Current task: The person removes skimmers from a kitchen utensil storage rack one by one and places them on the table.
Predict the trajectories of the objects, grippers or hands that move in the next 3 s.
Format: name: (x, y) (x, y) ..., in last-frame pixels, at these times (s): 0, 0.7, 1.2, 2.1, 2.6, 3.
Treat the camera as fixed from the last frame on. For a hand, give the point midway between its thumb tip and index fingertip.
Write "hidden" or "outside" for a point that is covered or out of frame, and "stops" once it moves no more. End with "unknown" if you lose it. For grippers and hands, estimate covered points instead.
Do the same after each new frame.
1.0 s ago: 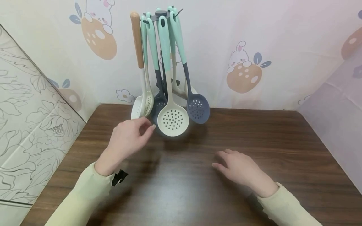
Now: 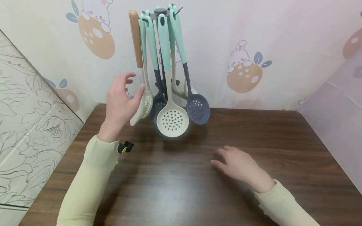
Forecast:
left hand: (144, 79) (148, 80) (150, 84) stops

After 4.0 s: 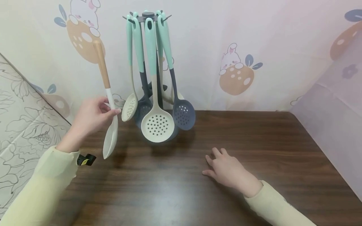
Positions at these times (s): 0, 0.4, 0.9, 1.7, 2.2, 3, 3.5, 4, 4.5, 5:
white skimmer with wooden handle: (111, 102) (109, 119) (113, 131) (122, 150) (129, 155) (132, 158) stops
left hand: (121, 109) (117, 125) (120, 135) (129, 155) (135, 162) stops

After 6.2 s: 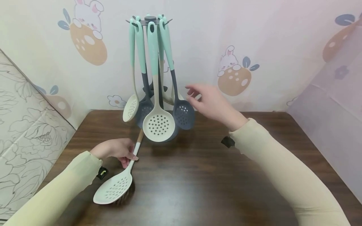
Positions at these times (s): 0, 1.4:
right hand: (191, 93) (179, 79)

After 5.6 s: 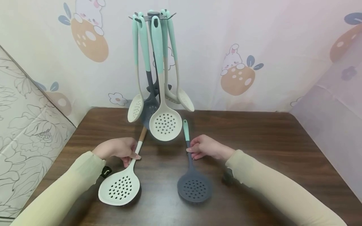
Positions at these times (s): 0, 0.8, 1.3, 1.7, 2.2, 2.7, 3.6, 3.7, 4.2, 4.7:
left hand: (142, 159) (141, 158) (143, 160) (141, 159) (142, 147) (150, 119) (165, 96) (166, 96) (170, 94) (173, 95)

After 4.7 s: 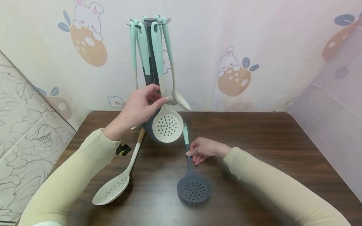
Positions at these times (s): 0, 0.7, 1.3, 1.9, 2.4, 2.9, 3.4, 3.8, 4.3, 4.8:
cream skimmer with mint handle: (162, 87) (158, 88) (157, 88) (146, 86) (139, 90) (128, 89) (121, 102) (112, 115) (111, 127) (114, 141)
left hand: (171, 97) (167, 98) (165, 99) (156, 98) (149, 100) (138, 100) (129, 109) (119, 119) (118, 130) (119, 144)

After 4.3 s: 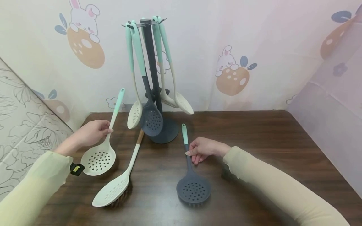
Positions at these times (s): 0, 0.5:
cream skimmer with mint handle: (110, 129) (113, 143)
left hand: (116, 132) (118, 145)

